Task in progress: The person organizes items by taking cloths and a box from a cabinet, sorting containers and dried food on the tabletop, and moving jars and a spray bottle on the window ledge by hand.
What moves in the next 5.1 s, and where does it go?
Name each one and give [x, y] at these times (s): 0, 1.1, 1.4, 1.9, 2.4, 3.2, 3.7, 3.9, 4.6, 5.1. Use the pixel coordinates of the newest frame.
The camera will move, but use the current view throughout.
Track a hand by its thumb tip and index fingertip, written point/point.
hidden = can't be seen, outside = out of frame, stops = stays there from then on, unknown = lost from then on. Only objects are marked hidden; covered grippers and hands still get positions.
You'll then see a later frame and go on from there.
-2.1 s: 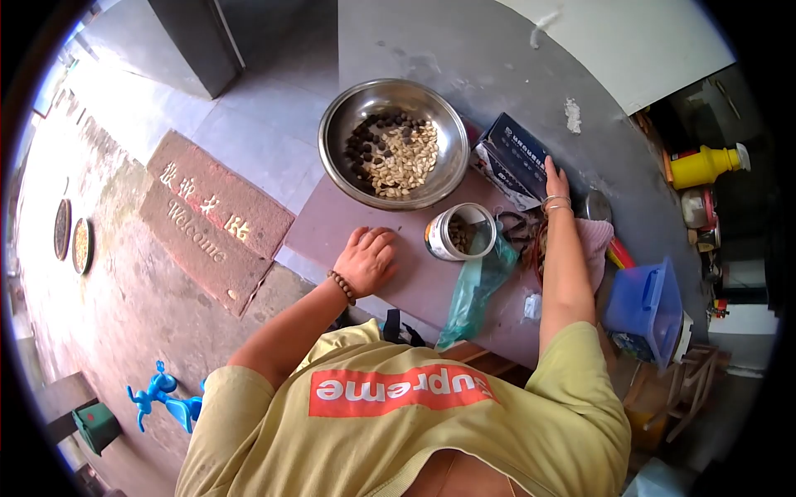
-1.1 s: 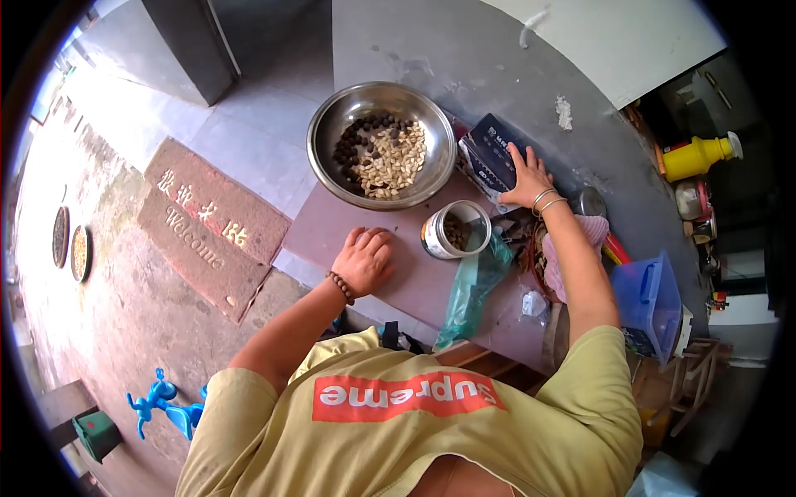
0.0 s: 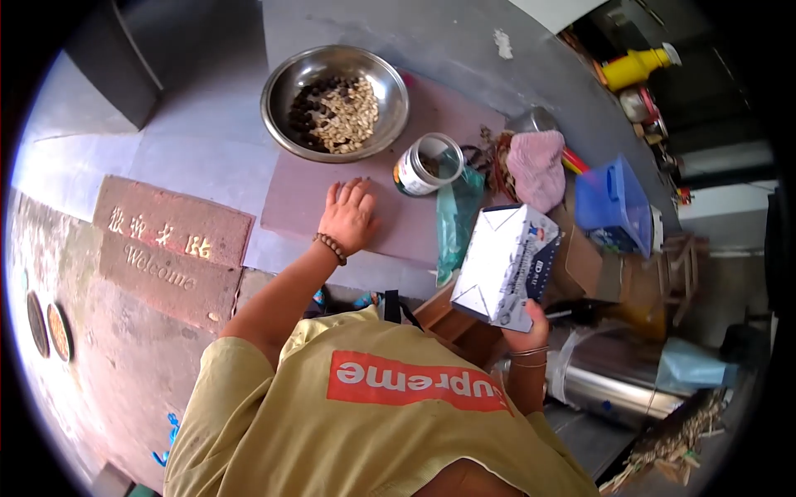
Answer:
dark blue and white cardboard box: [505, 266] [391, 302] [367, 305] [344, 292] [359, 309] [381, 333] [356, 363] [367, 368] [374, 376] [412, 377]
pink ribbed cloth: [537, 168] [537, 168] [535, 161] [595, 134] [383, 289] [411, 246] [502, 262] [603, 233] [548, 218] [548, 218]
left hand: [374, 219]/[372, 198] [340, 280]/[389, 275] [323, 283]/[368, 278] [322, 280]/[355, 272] [379, 300]/[391, 271] [347, 322]/[382, 317] [347, 359]/[371, 347] [355, 364]/[382, 350] [339, 362]/[367, 357] [438, 313]/[448, 293]
right hand: [531, 304]/[515, 284] [472, 361]/[462, 303] [528, 204]/[546, 184] [617, 164]/[613, 161] [419, 368]/[417, 354] [436, 283]/[437, 276] [535, 304]/[544, 292] [609, 305]/[633, 294] [403, 410]/[387, 381] [415, 403]/[410, 387]

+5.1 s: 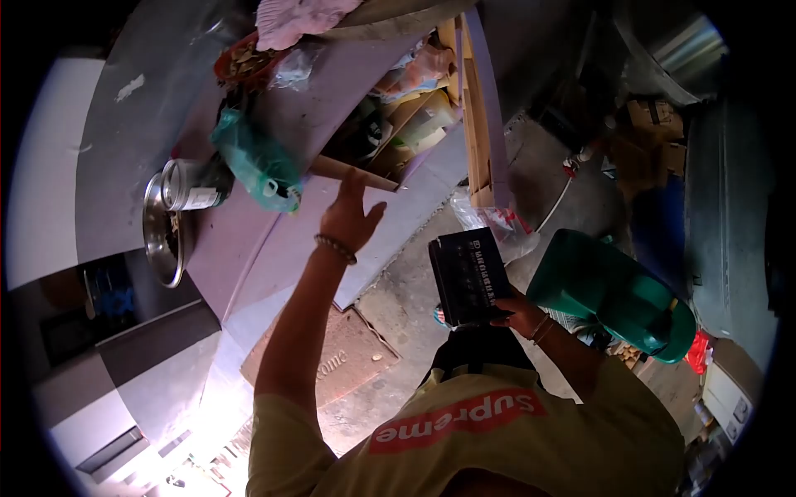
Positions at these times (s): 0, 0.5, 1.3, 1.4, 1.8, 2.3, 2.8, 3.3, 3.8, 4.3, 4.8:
dark blue and white cardboard box: [470, 276] [460, 260] [401, 189] [399, 189] [399, 182] [399, 175] [413, 174] [402, 171] [403, 169] [408, 182] [389, 288]
lilac wooden cabinet door: [305, 248] [308, 246] [319, 332] [318, 334] [309, 336] [322, 325] [318, 307] [318, 285] stops
left hand: [379, 206]/[362, 179] [392, 223]/[376, 199] [415, 403]/[390, 379] [415, 405]/[393, 383] [405, 408]/[391, 395] [399, 398]/[389, 385] [392, 382]/[382, 370] [394, 346]/[384, 338] [395, 333]/[387, 331] [397, 338]/[394, 337] [378, 307]/[383, 299]
right hand: [497, 302]/[489, 283] [483, 283]/[483, 265] [418, 199]/[421, 186] [417, 197]/[419, 185] [410, 181]/[415, 167] [413, 176]/[418, 163] [432, 176]/[433, 167] [418, 162]/[421, 153] [419, 154]/[423, 144] [432, 178]/[428, 172] [415, 279]/[403, 265]

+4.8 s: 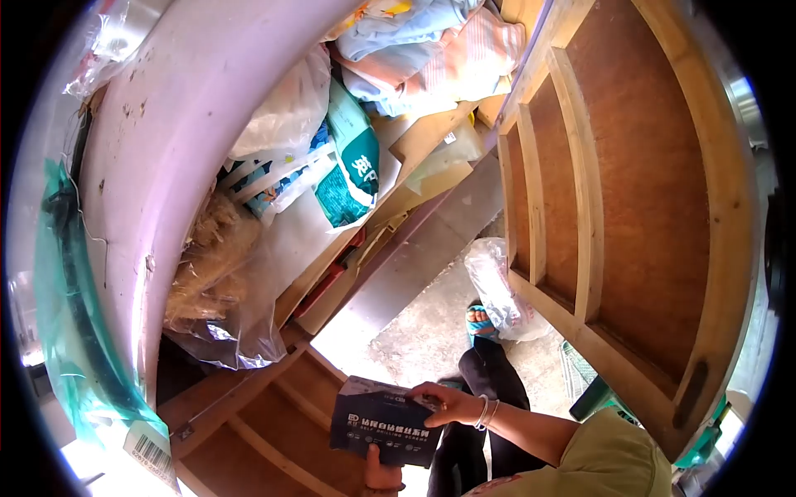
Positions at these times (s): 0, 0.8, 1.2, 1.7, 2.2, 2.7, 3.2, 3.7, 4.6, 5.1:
dark blue and white cardboard box: [386, 422] [400, 432] [401, 433] [386, 359] [402, 230] [384, 207] hidden hidden hidden hidden
lilac wooden cabinet door: [267, 435] [267, 435] [267, 435] [267, 435] [267, 435] [267, 435] [267, 435] [267, 435] outside outside
left hand: [369, 445]/[375, 425] [368, 455]/[383, 447] [367, 455]/[384, 441] [374, 381]/[373, 358] [413, 357]/[387, 333] [458, 472]/[447, 442] [459, 466]/[447, 437] [470, 481]/[466, 462] outside outside
right hand: [427, 422]/[407, 394] [413, 120]/[421, 129] [435, 102]/[447, 111] [451, 370]/[437, 341] [434, 241]/[422, 238] [386, 196]/[396, 190] [367, 186]/[370, 184] [478, 374]/[479, 378] [560, 426]/[563, 423] [709, 299]/[672, 307]

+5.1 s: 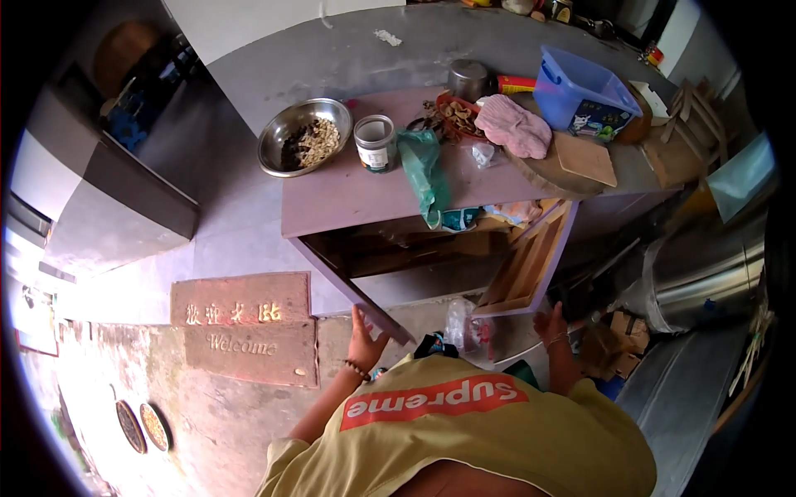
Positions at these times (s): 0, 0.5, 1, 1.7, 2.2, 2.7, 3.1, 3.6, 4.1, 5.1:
lilac wooden cabinet door: [348, 288] [364, 254] [365, 254] [361, 271] [382, 278] stops
lilac wooden cabinet door: [529, 261] [529, 254] [499, 231] [468, 194] [443, 175] [451, 144] stops
open jar with white label: [376, 143] [376, 143] [376, 143] [376, 143] [376, 143] [376, 143] [376, 146] [371, 159] [362, 160] [373, 163]
left hand: [389, 335]/[351, 306] [409, 281]/[385, 254] [402, 253]/[386, 229] [387, 245]/[386, 230] [392, 229]/[397, 212] [371, 174]/[361, 140] [376, 165]/[370, 146] [371, 182]/[363, 162] [359, 173]/[353, 167] [372, 184]/[369, 173]
right hand: [556, 303]/[543, 308] [529, 282]/[525, 287] [492, 253]/[493, 261] [452, 226]/[472, 211] [454, 221]/[464, 212] [460, 248]/[464, 244] [489, 285]/[494, 276] [483, 279]/[485, 272] [484, 286]/[487, 276] [386, 173]/[382, 173]

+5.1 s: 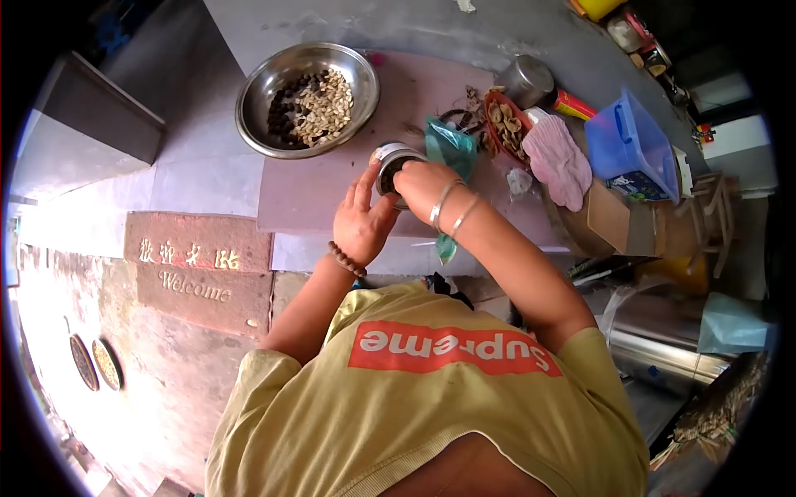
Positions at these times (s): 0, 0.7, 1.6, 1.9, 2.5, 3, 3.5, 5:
open jar with white label: [396, 168] [394, 164] [383, 159] [369, 162] stops
green plastic bag: [450, 155] [450, 155] [450, 155] [450, 155] [446, 182] [424, 185] [417, 171] [417, 171]
left hand: [392, 208]/[394, 197] [392, 197]/[390, 186] [380, 193]/[374, 178] [364, 191]/[356, 171] [343, 210]/[340, 193] [340, 191]/[340, 179] stops
right hand: [414, 197]/[407, 191] [418, 184]/[411, 172] [413, 169]/[404, 144] [456, 198]/[460, 167] [449, 221]/[452, 192] [447, 210]/[447, 188] [458, 141]/[464, 125] [458, 133]/[462, 125]

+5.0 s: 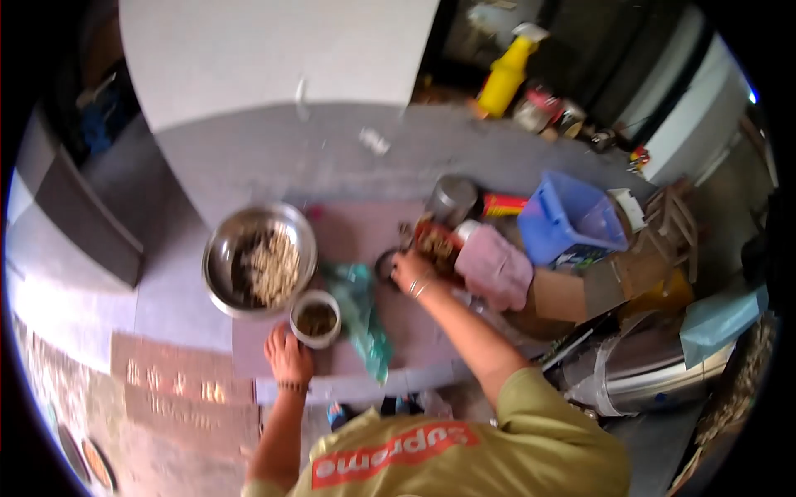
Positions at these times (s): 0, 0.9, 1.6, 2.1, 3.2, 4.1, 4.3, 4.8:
thin white string: hidden hidden hidden [446, 320] [445, 376] [444, 383] [441, 375] hidden
left hand: [300, 345]/[295, 334] [302, 345]/[296, 332] [302, 345]/[298, 335] [301, 347]/[293, 334] [446, 399]/[449, 348] [431, 389]/[433, 381] [434, 385]/[437, 385] [445, 388]/[448, 387]
right hand: [395, 271]/[397, 263] [420, 246]/[420, 244] [444, 287]/[440, 287] [488, 312]/[486, 313] [441, 381]/[439, 385] [460, 377]/[464, 353] [448, 383]/[451, 352] [437, 407]/[437, 356]

